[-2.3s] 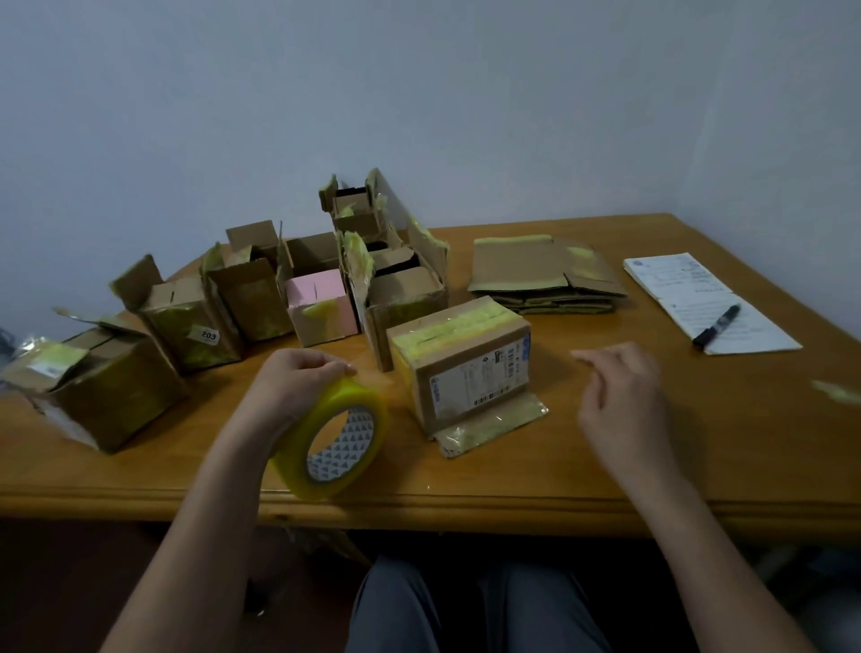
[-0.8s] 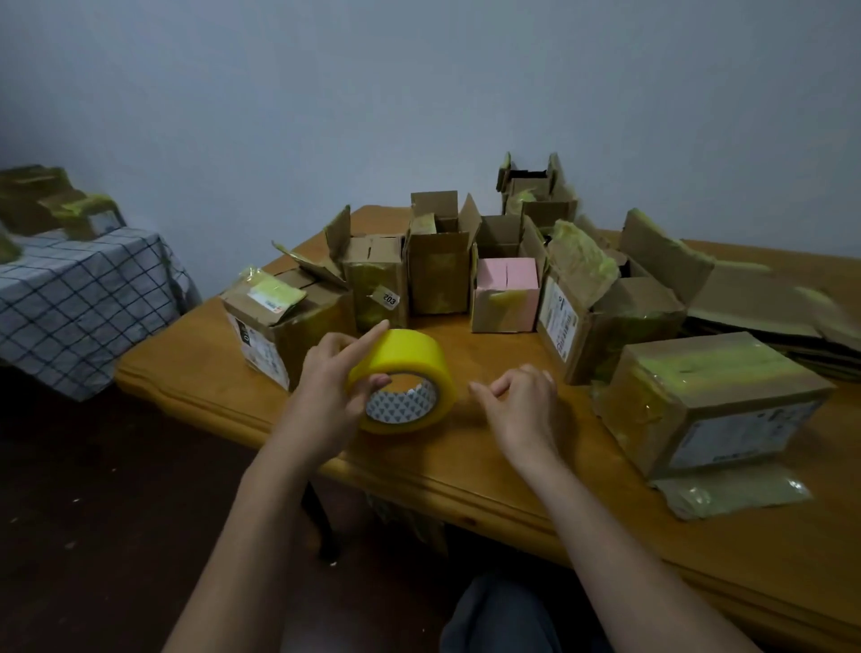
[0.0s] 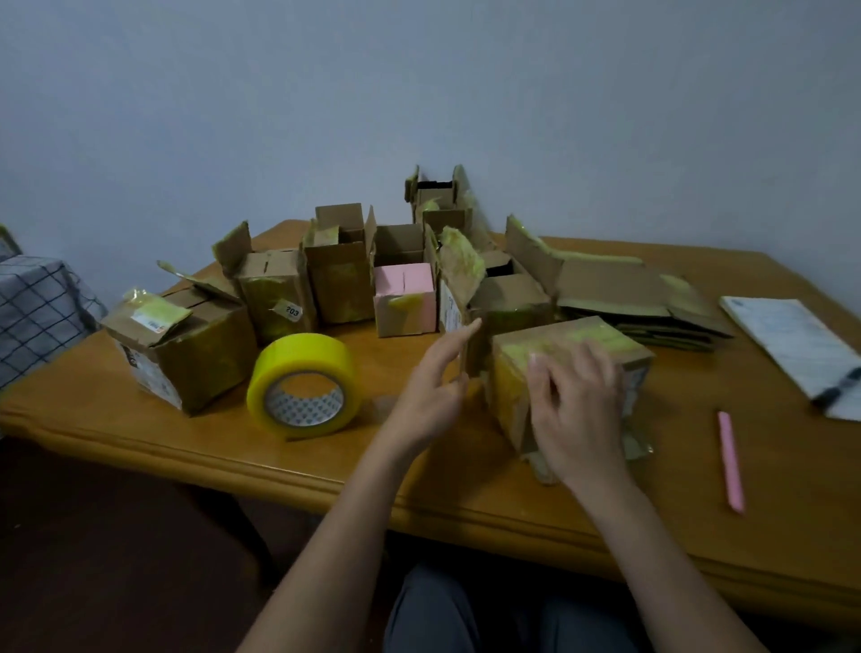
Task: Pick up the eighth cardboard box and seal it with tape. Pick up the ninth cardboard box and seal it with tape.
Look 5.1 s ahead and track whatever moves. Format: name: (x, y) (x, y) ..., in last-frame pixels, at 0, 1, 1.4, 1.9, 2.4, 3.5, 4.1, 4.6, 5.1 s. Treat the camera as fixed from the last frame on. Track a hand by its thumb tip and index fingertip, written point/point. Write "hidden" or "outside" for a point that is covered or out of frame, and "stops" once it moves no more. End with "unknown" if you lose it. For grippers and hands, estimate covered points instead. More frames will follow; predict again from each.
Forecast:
small cardboard box: (568, 386) (583, 392) (590, 396) (743, 341) (803, 330) (794, 250) (792, 259) (800, 252) (720, 221)
larger cardboard box with white label: (635, 289) (635, 289) (635, 289) (635, 289) (635, 289) (635, 289) (638, 296) (664, 352) (672, 351)
flattened cardboard with blue and white label: (662, 337) (662, 337) (662, 337) (662, 337) (662, 337) (662, 337) (666, 335) (723, 413) (686, 404)
left hand: (467, 375)/(488, 322) (505, 373)/(505, 390) (557, 373)/(530, 382) (693, 366)/(591, 329) (736, 350)/(726, 276) (722, 266)/(714, 210) (649, 341)/(646, 311) (695, 416)/(664, 370) (670, 271)/(658, 245)
right hand: (534, 360)/(524, 347) (646, 319)/(653, 298) (611, 342)/(616, 368) (811, 352)/(801, 294) (790, 368)/(816, 297) (784, 276)/(804, 247) (794, 283)/(810, 266) (797, 278)/(803, 264) (697, 256)/(708, 240)

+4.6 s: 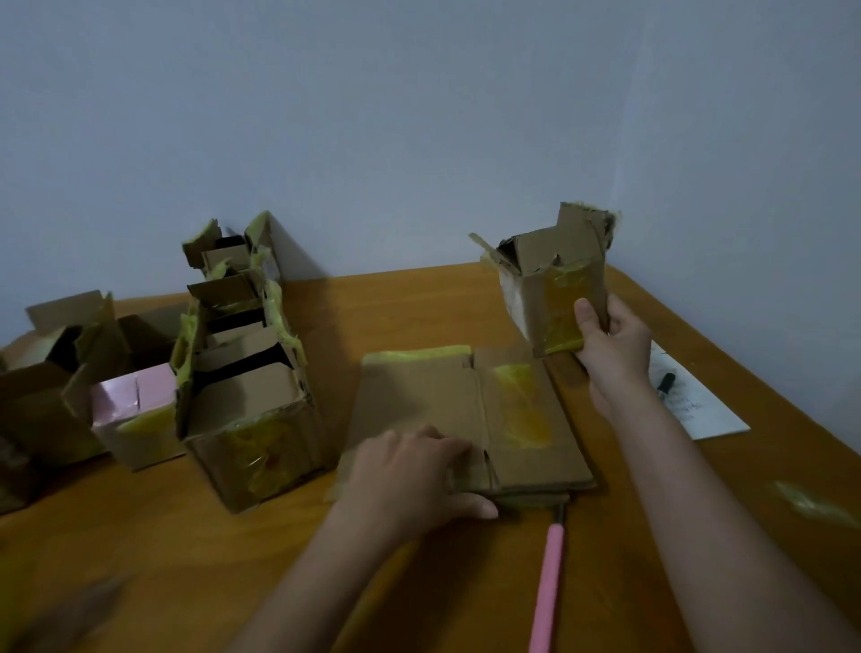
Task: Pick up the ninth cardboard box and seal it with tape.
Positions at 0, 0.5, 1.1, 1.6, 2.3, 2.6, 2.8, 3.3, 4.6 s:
small cardboard box: (554, 285) (451, 273) (429, 295) (411, 322) stops
larger cardboard box with white label: (460, 420) (453, 429) (453, 429) (453, 429) (450, 407) (457, 382) (450, 361) (199, 652) (230, 641)
flattened cardboard with blue and white label: (518, 499) (462, 512) stops
left hand: (498, 500)/(474, 435) (450, 321)/(439, 289) (418, 344)/(416, 316) (417, 375)/(410, 331) (388, 488)/(341, 421) (348, 440)/(313, 363) (270, 418)/(234, 335) outside outside/(21, 476)
right hand: (580, 301)/(587, 281) (483, 294)/(495, 270) (471, 328)/(467, 308) (469, 347)/(466, 320) (545, 434)/(535, 400) (578, 352)/(572, 398) (602, 308)/(611, 392) (437, 402)/(430, 460) (334, 439)/(300, 417)

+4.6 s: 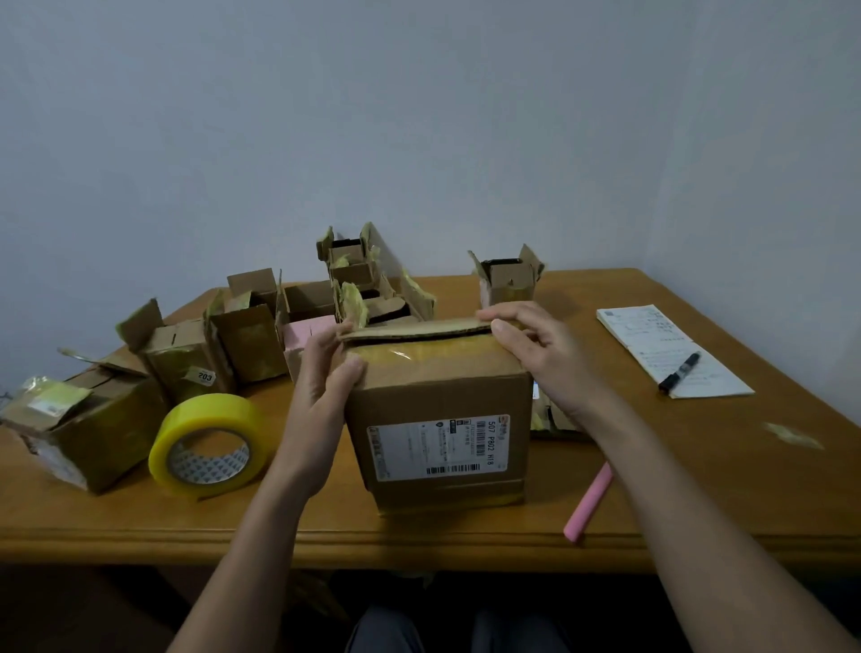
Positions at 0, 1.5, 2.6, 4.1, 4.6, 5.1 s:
yellow tape roll: (210, 447) (210, 447) (210, 445) (230, 440) (200, 450) (6, 463)
larger cardboard box with white label: (437, 415) (397, 458) (380, 464) (395, 459) stops
left hand: (358, 357)/(360, 319) (328, 414)/(338, 386) (165, 446)/(158, 428) (190, 471)/(171, 438) (152, 485)/(134, 443) outside
right hand: (493, 322)/(474, 312) (462, 382)/(440, 371) (322, 433)/(362, 344) (246, 536)/(245, 468) (247, 503)/(293, 438) (188, 464)/(197, 465)

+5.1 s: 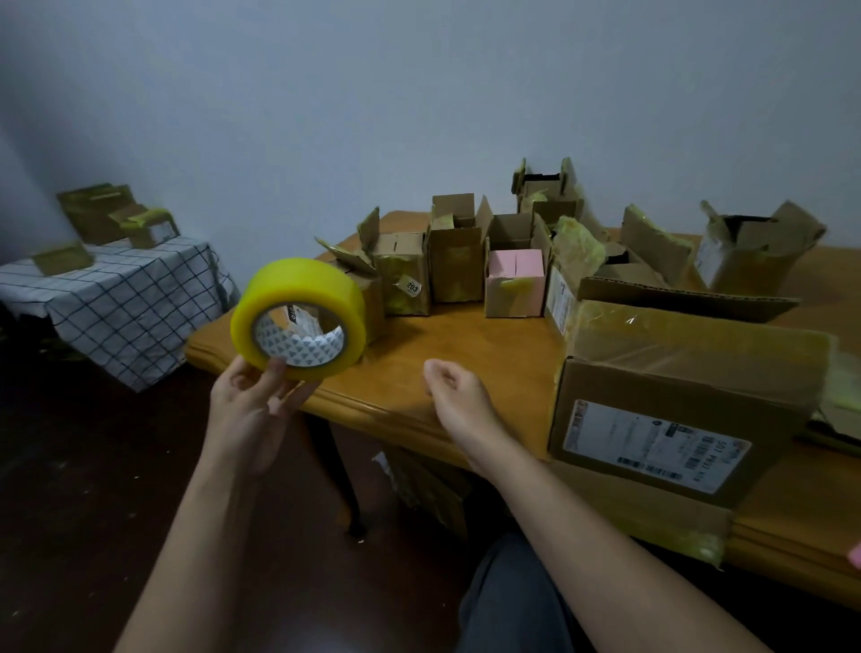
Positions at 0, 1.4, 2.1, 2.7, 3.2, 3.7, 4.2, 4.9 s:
yellow tape roll: (299, 320) (638, 170) (679, 151) (635, 216) (671, 254) (693, 252) (752, 261) (773, 283)
left hand: (281, 354)/(282, 331) (561, 223)/(579, 194) (573, 195)/(583, 182) (560, 248)/(565, 217) (594, 274)/(582, 224) (598, 267)/(596, 209) (641, 253)/(665, 202) (667, 273)/(680, 208)
right hand: (424, 359)/(421, 363) (662, 273)/(660, 268) (721, 258)/(726, 260) (840, 243)/(819, 262) (808, 307)/(822, 318) (810, 294)/(822, 310) (835, 317)/(846, 331) (842, 352)/(856, 367)

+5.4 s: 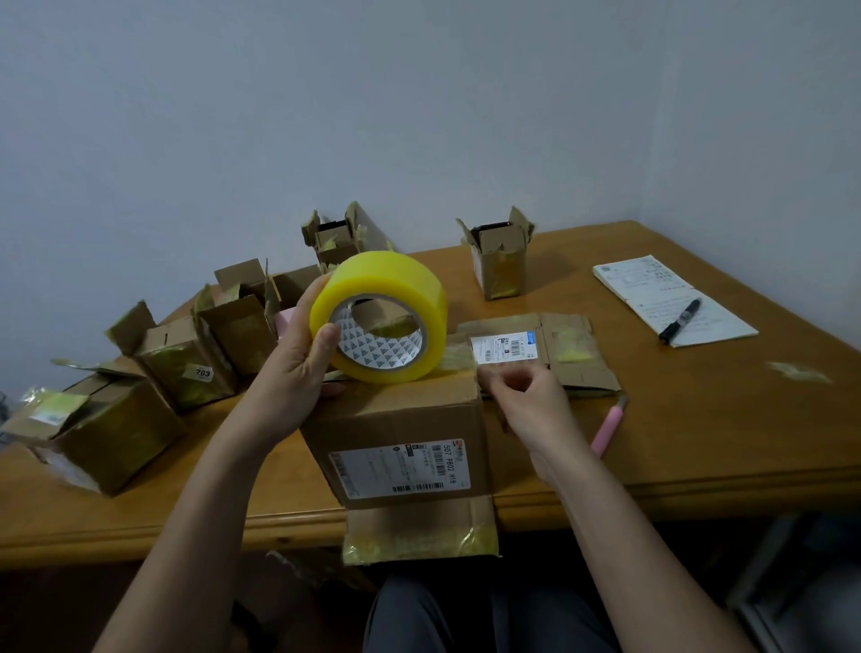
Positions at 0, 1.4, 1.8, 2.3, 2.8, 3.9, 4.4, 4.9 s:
yellow tape roll: (379, 318) (241, 371) (240, 402) (248, 409) (243, 406) (293, 451) (326, 484) (346, 467)
larger cardboard box with white label: (401, 439) (411, 416) (398, 414) (407, 414) (408, 415) (420, 382) (422, 385) (433, 367)
left hand: (335, 322)/(333, 269) (206, 370)/(205, 306) (200, 410)/(195, 353) (212, 415)/(199, 357) (205, 409)/(195, 348) (277, 402)/(295, 427) (337, 403)/(352, 408) (366, 387)/(371, 393)
right hand: (479, 364)/(494, 368) (411, 407)/(406, 329) (304, 429)/(362, 338) (339, 412)/(367, 345) (359, 406)/(368, 343) (365, 391)/(369, 340) (356, 376)/(372, 348) (375, 369)/(395, 337)

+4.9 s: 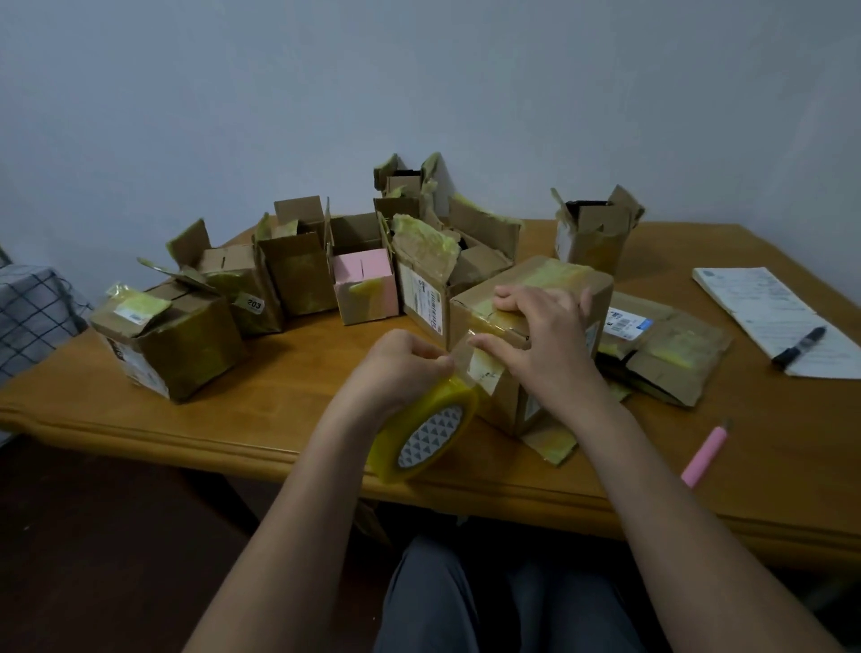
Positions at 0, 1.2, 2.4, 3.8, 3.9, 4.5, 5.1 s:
yellow tape roll: (422, 428) (429, 425) (421, 425) (413, 432) (417, 433) (387, 433) (266, 390)
pink utility knife: (705, 455) (737, 401) (516, 347) (668, 436) (659, 445) stops
left hand: (457, 350)/(458, 357) (457, 342)/(469, 358) (445, 342)/(447, 350) (430, 345)/(433, 348) (432, 346)/(437, 347) (376, 351)/(344, 303) (269, 397)/(265, 323)
right hand: (472, 334)/(495, 303) (695, 391)/(699, 375) (478, 347)/(481, 351) (695, 414)/(676, 364) (665, 380)/(648, 341) (413, 354)/(424, 379) (379, 358)/(387, 384)

